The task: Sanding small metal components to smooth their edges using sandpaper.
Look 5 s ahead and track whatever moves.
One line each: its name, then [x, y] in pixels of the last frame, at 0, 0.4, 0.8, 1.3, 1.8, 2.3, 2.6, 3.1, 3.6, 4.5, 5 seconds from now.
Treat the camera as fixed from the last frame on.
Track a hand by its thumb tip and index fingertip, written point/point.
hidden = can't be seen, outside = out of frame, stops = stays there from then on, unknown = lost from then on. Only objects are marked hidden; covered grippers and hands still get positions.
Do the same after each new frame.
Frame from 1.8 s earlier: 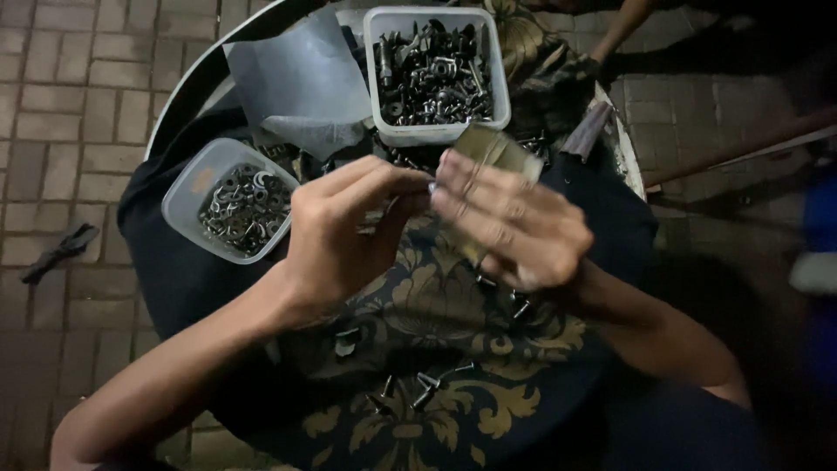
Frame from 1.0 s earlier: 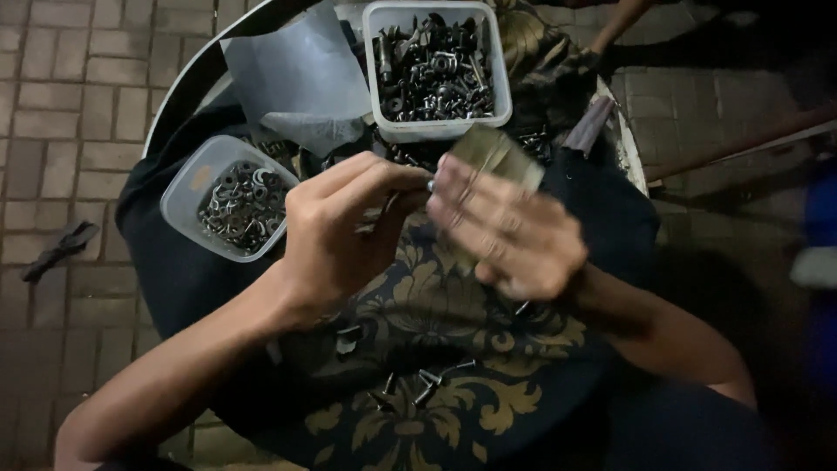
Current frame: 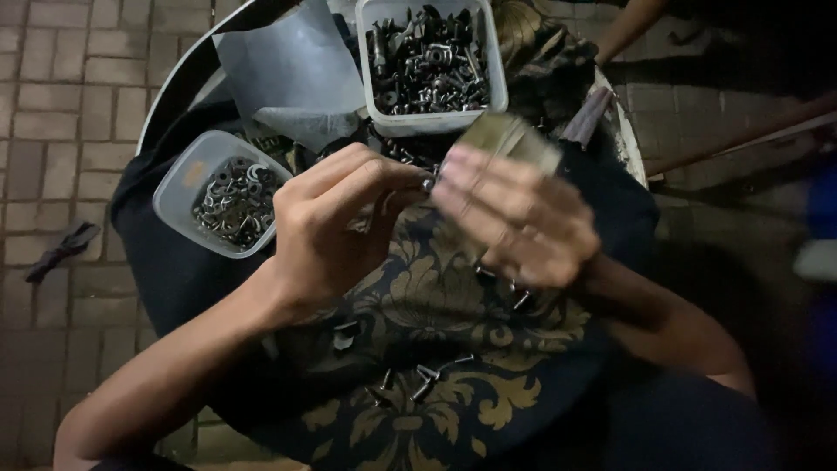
folded olive sandpaper: [501, 160] [499, 177] [498, 174] [491, 191] [503, 173] [502, 171] [496, 189] [487, 197] [504, 180] [518, 159] [552, 105]
small silver screw: [428, 184] [431, 195] [430, 194] [430, 198] [432, 197] [432, 203] [432, 203] [432, 204] [434, 203] [419, 215] [427, 220]
left hand: [420, 184]/[423, 185] [421, 188]/[428, 193] [423, 187]/[427, 192] [422, 191]/[426, 197] [427, 193]/[426, 197] [421, 194]/[427, 202] [421, 196]/[429, 202] [418, 193]/[428, 201] [421, 200]/[425, 202] [420, 216]/[427, 208] [416, 207]/[428, 213]
right hand: [460, 238]/[445, 196] [429, 228]/[436, 223] [432, 217]/[435, 210] [428, 226]/[426, 232] [440, 210]/[446, 206] [442, 209]/[445, 205] [429, 230]/[431, 232] [423, 245]/[428, 242] [444, 233]/[449, 220] [526, 161]/[521, 137] [602, 92]/[595, 51]

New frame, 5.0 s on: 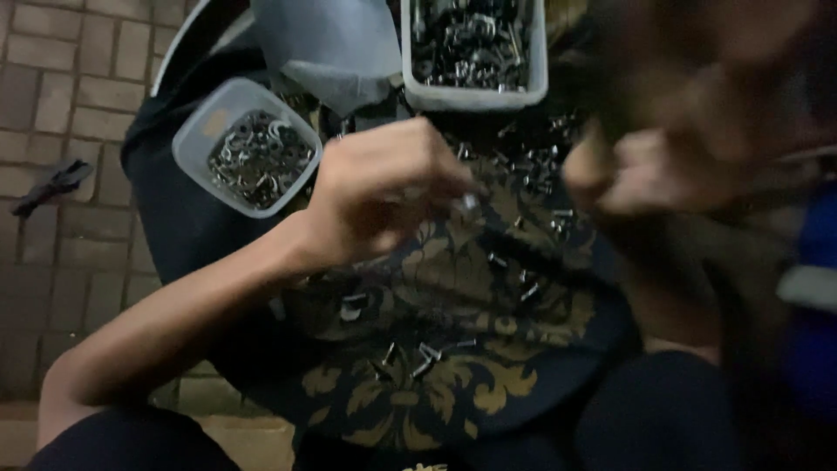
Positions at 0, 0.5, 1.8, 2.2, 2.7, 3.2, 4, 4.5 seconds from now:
folded olive sandpaper: [608, 98] [444, 136] [463, 162] [525, 162] [517, 181] [505, 188] [527, 157] [528, 153]
small silver screw: [468, 203] hidden [431, 183] [440, 170] [443, 156] [458, 158] [459, 165] [459, 167]
left hand: [458, 188]/[471, 196] [414, 149]/[429, 157] [410, 152]/[445, 177] [418, 158]/[443, 164] [423, 153]/[444, 154] [447, 156]/[450, 156] [444, 158]/[449, 165] [446, 161]/[453, 167]
right hand: [662, 90]/[671, 45] [440, 179]/[431, 176] [469, 201]/[455, 193] [510, 155]/[513, 128] [505, 198]/[504, 149] [474, 175]/[474, 172] [470, 171]/[468, 188] [471, 175]/[466, 181]

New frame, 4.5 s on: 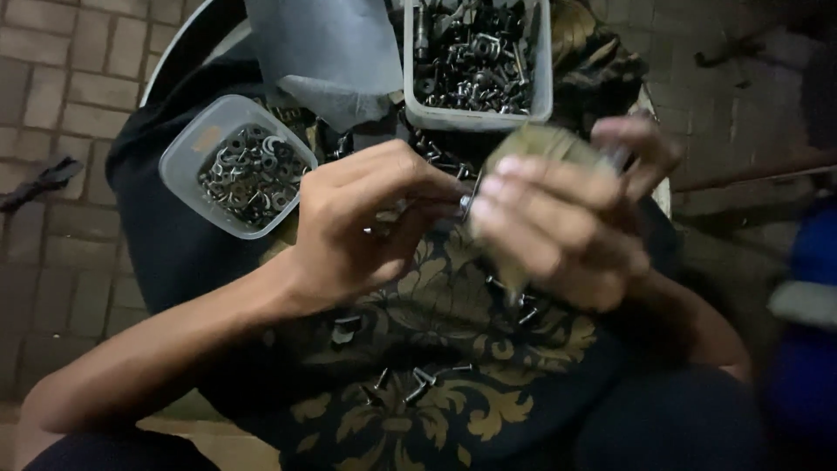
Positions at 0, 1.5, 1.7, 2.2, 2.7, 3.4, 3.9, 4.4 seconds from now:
folded olive sandpaper: [539, 191] [544, 200] [546, 194] [545, 205] [551, 191] [554, 202] [543, 213] [552, 197]
small silver screw: [466, 201] [466, 206] [467, 209] [470, 216] [470, 211] [469, 215] stops
left hand: [452, 194]/[459, 202] [435, 189]/[459, 205] [425, 192]/[458, 204] [432, 196]/[459, 210] [425, 195]/[460, 208] [419, 202]/[460, 207] [417, 217]/[461, 210] [410, 224]/[462, 218]
right hand: [479, 210]/[473, 217] [484, 196]/[481, 216] [482, 203]/[479, 212] [486, 194]/[483, 223] [478, 203]/[477, 231] [484, 205]/[485, 222] [480, 221]/[479, 246] [487, 230]/[477, 241]

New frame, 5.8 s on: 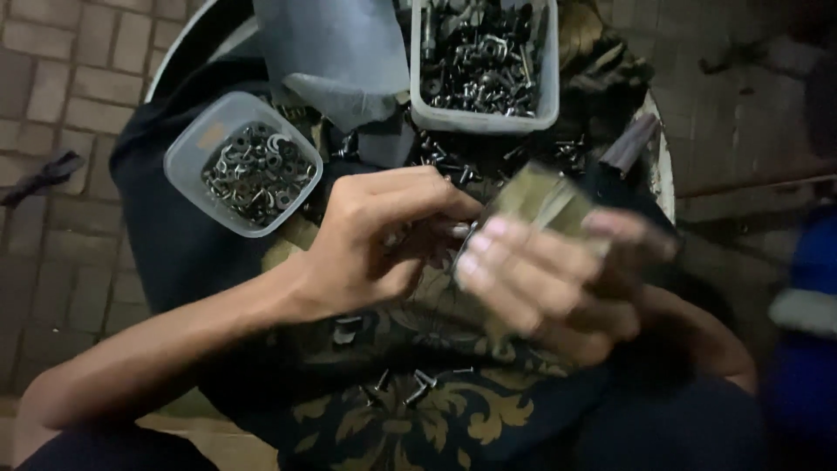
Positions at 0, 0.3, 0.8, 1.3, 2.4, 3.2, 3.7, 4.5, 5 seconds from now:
folded olive sandpaper: [534, 229] [535, 213] [522, 241] [514, 251] [517, 248] [530, 216] [532, 213] [517, 251] [515, 254]
left hand: [417, 229]/[472, 224] [416, 225]/[470, 218] [415, 231]/[467, 214] [416, 232]/[468, 225] [416, 232]/[467, 223] [426, 231]/[471, 221] [423, 222]/[470, 217] [419, 240]/[465, 229] [429, 241]/[467, 236]
right hand: [492, 256]/[474, 256] [478, 237]/[478, 243] [465, 245]/[475, 249] [479, 256]/[470, 254] [472, 243]/[474, 251] [477, 209]/[488, 222] [485, 232]/[482, 227] [473, 260]/[478, 259] [471, 267]/[477, 264]

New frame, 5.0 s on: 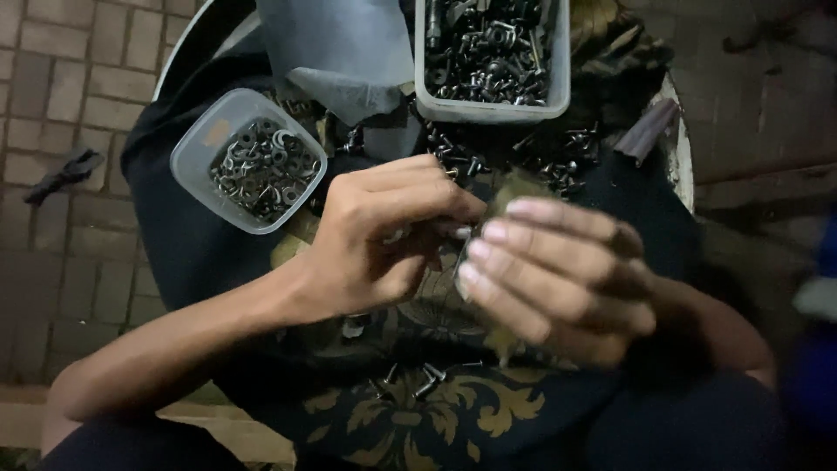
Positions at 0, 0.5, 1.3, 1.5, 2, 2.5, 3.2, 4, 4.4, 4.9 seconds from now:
folded olive sandpaper: [519, 251] [522, 251] [553, 225] [519, 251] [521, 241] [516, 230] [545, 187] [529, 181] [544, 191] [531, 194]
small silver screw: [475, 232] [476, 231] [475, 219] [474, 221] [470, 221] [468, 199] [477, 169] [473, 148] [474, 171] [474, 179]
left hand: [431, 239]/[469, 233] [425, 233]/[469, 236] [427, 217]/[468, 216] [424, 217]/[471, 218] [422, 210]/[468, 213] [410, 212]/[464, 194] [465, 179]/[466, 172] [455, 155]/[463, 142] [451, 160]/[460, 157] [428, 169]/[465, 172]
right hand: [474, 265]/[480, 262] [480, 270]/[478, 262] [501, 230]/[513, 231] [471, 254]/[474, 254] [472, 255]/[474, 247] [465, 235]/[468, 234] [534, 228]/[508, 169] [516, 201]/[480, 153] [535, 242]/[496, 162] [501, 218]/[483, 193]

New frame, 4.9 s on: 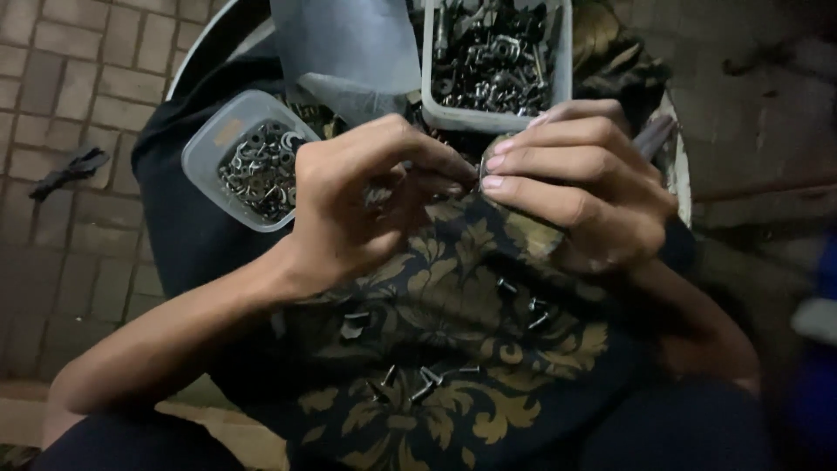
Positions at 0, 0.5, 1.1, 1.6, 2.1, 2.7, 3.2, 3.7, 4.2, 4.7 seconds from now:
folded olive sandpaper: [530, 196] [530, 205] [532, 206] [532, 208] [534, 216] [546, 189] [544, 188] [544, 191] [544, 199] [524, 205]
small silver screw: [475, 181] [480, 195] [476, 200] [475, 201] [474, 198] [477, 189] [476, 181] [482, 176] [472, 175] [469, 187]
left hand: [431, 170]/[467, 174] [438, 163]/[468, 188] [427, 172]/[466, 192] [447, 174]/[468, 190] [451, 175]/[468, 189] [456, 176]/[458, 191] [464, 183]/[451, 192] [472, 178]/[462, 191] [467, 166]/[423, 210] [470, 170]/[429, 211]
right hand: [500, 218]/[484, 194] [492, 219]/[480, 213] [479, 215]/[480, 219] [490, 214]/[477, 220] [488, 168]/[473, 223] [490, 176]/[474, 215] [484, 183]/[474, 210] [473, 194]/[470, 214] [479, 197]/[473, 224] [469, 210]/[459, 225]

